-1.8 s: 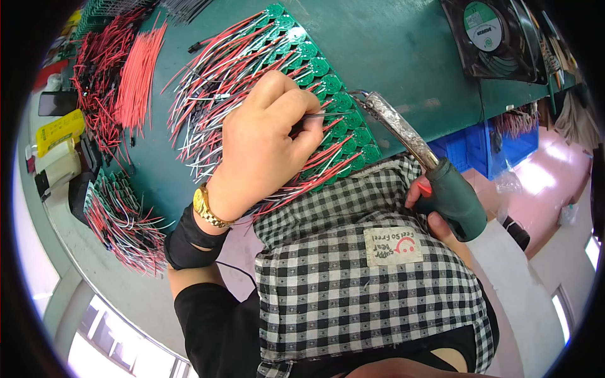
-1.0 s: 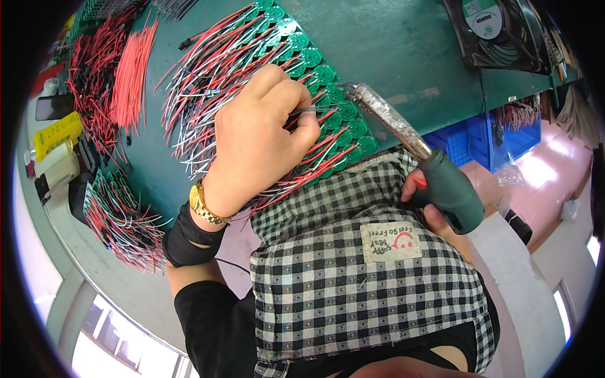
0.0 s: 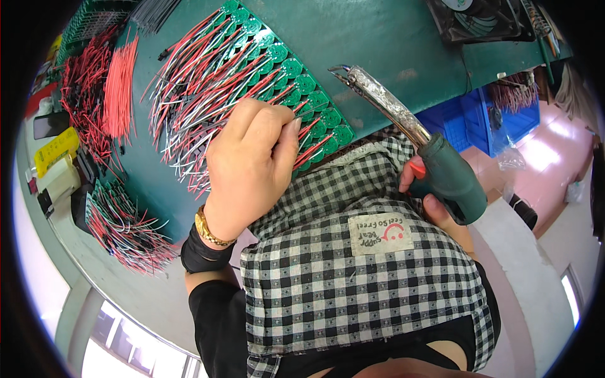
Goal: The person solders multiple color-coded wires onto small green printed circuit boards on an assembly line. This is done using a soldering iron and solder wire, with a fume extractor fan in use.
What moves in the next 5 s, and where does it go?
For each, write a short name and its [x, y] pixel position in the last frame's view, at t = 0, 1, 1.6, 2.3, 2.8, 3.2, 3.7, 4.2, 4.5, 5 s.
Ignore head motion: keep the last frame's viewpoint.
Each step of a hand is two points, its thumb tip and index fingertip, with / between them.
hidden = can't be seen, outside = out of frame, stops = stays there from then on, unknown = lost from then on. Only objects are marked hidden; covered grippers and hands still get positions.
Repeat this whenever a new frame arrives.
green soldering gun: [438, 157] [426, 165] [444, 152] [449, 155] [449, 171] [445, 177] [437, 176] [443, 178] [449, 179] [436, 179]
small bunch of gray wires: [287, 123] [295, 121] hidden hidden [309, 118] [298, 134] stops
left hand: [290, 124]/[289, 122] [288, 128]/[284, 133] [292, 127]/[288, 125] [148, 110]/[148, 98] [306, 127]/[305, 121] [291, 144]/[294, 145] [287, 149]/[293, 149] [289, 149]/[293, 148] [292, 153]/[293, 148] [292, 153]/[293, 149]
right hand: [424, 199]/[409, 160] [410, 202]/[407, 175] [441, 176]/[425, 159] [434, 179]/[420, 172] [440, 212]/[422, 174] [428, 212]/[416, 182] [417, 205]/[416, 178] [418, 198]/[414, 181] [421, 197]/[414, 181] [417, 182]/[411, 185]

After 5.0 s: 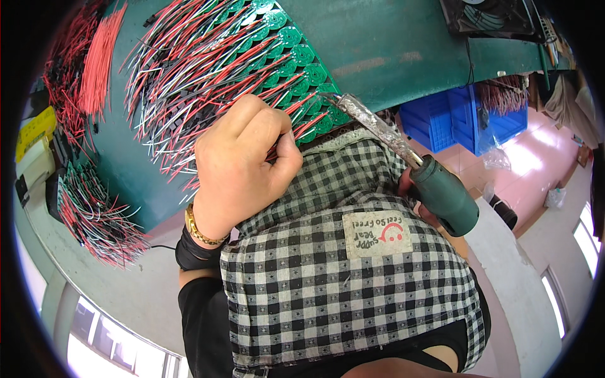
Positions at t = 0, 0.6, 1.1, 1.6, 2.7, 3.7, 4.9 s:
green soldering gun: [431, 176] [439, 176] [434, 163] [440, 154] [431, 184] [451, 179] [466, 127]
single gray wire: hidden hidden hidden outside [305, 133] [309, 127] hidden
left hand: [280, 137]/[282, 132] [277, 138]/[280, 136] outside outside [292, 141]/[294, 140] [294, 138]/[299, 139] [192, 8]/outside
right hand: [412, 177]/[402, 180] [418, 166]/[406, 183] [411, 185]/[410, 180] [425, 191]/[413, 165] [413, 217]/[403, 192] [420, 216]/[418, 177] [452, 181]/[435, 126]

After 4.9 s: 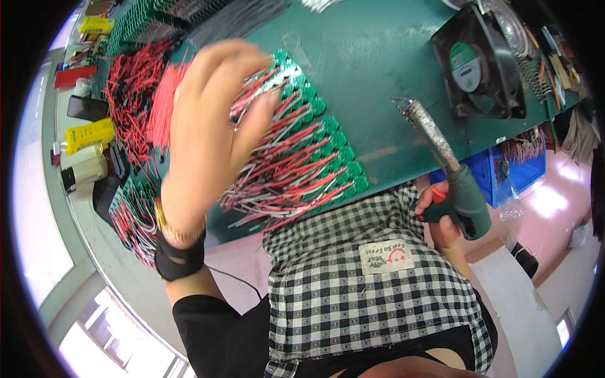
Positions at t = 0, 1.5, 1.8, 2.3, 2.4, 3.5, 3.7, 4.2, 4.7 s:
green soldering gun: [458, 180] [470, 151] [463, 159] [440, 190] [435, 199] [441, 203] [432, 205] [422, 203] [440, 203]
small bunch of white wires: hidden hidden [319, 51] [326, 138] [327, 142] [322, 146] stops
left hand: [270, 101]/[261, 65] [336, 48]/[334, 42] [319, 67]/[319, 62] [320, 139]/[322, 136] [319, 141]/[322, 139] [314, 144]/[320, 142] stops
right hand: [445, 223]/[436, 181] [452, 193]/[446, 152] [446, 202]/[440, 161] [428, 228]/[413, 193] [427, 236]/[411, 205] [422, 234]/[413, 210] [418, 239]/[411, 212] [407, 240]/[403, 212] [424, 237]/[415, 205]

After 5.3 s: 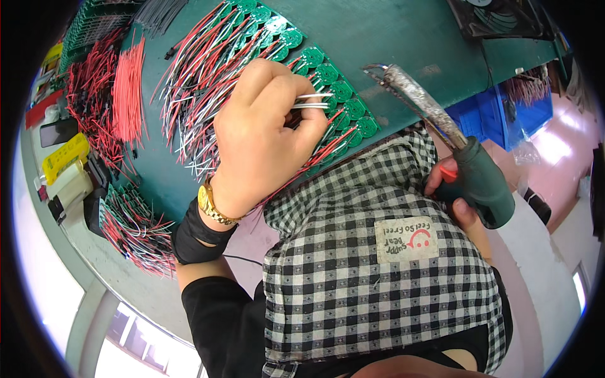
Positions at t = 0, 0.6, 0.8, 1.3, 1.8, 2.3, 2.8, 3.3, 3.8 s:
green soldering gun: [470, 158] [445, 163] [446, 162] [465, 157] [441, 157] [515, 158] [503, 112] hidden hidden
small bunch of white wires: [308, 101] [323, 109] [324, 109] [323, 107] [325, 102] [321, 109] [321, 101] [321, 97] hidden
left hand: [302, 98]/[307, 93] [309, 105]/[318, 99] [310, 105]/[317, 99] [309, 105]/[317, 99] [313, 104]/[316, 99] [309, 107]/[311, 102] [310, 101]/[313, 96] [313, 100]/[314, 97] [316, 101]/[318, 95]
right hand: [463, 204]/[440, 160] [439, 211]/[429, 176] [438, 210]/[427, 171] [453, 209]/[438, 165] [433, 205]/[427, 174] [500, 206]/[484, 156] [512, 153]/[495, 133] [569, 198]/[578, 153] unknown

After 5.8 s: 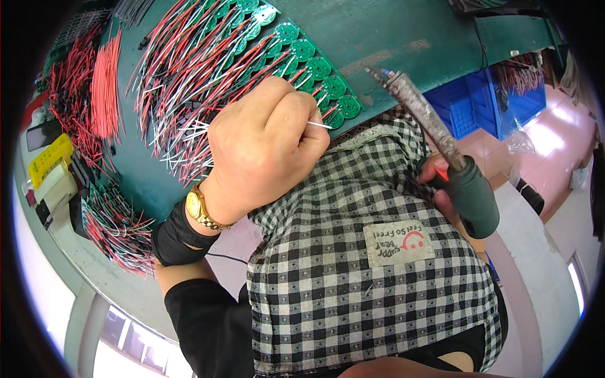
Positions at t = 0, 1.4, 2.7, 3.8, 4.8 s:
green soldering gun: [463, 175] [445, 185] [477, 147] [486, 78] outside
small bunch of red-and-black connector wires: hidden hidden hidden [66, 67] [184, 3]
right hand: [426, 189]/[422, 177] [422, 192]/[422, 185] [447, 172]/[457, 143] [469, 150]/[453, 89] [437, 32]/outside

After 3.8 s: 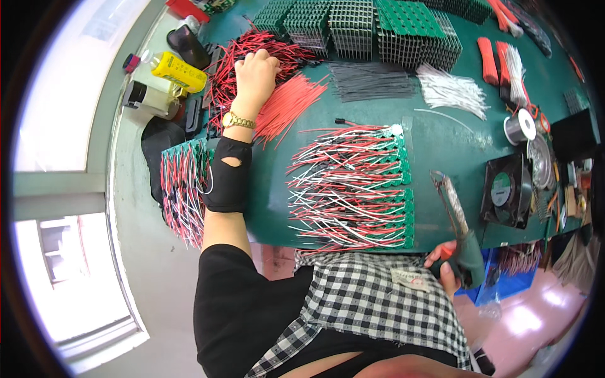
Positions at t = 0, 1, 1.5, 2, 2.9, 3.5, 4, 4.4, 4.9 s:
green soldering gun: [464, 240] [470, 190] [460, 184] [454, 187] [461, 184] [454, 181] [483, 170] [466, 178] [454, 182]
small bunch of red-and-black connector wires: [268, 55] [377, 137] [380, 132] [381, 133] [383, 135] stops
left hand: [279, 69]/[275, 64] [388, 136]/[388, 133] [387, 129]/[386, 128] [388, 132]/[386, 132] [389, 131]/[386, 130] stops
right hand: [445, 267]/[448, 243] [451, 219]/[449, 196] [440, 213]/[442, 196] [436, 217]/[436, 208] [442, 214]/[445, 194] [439, 210]/[439, 202] [485, 200]/[466, 181] [462, 212]/[447, 193] [442, 219]/[435, 202]

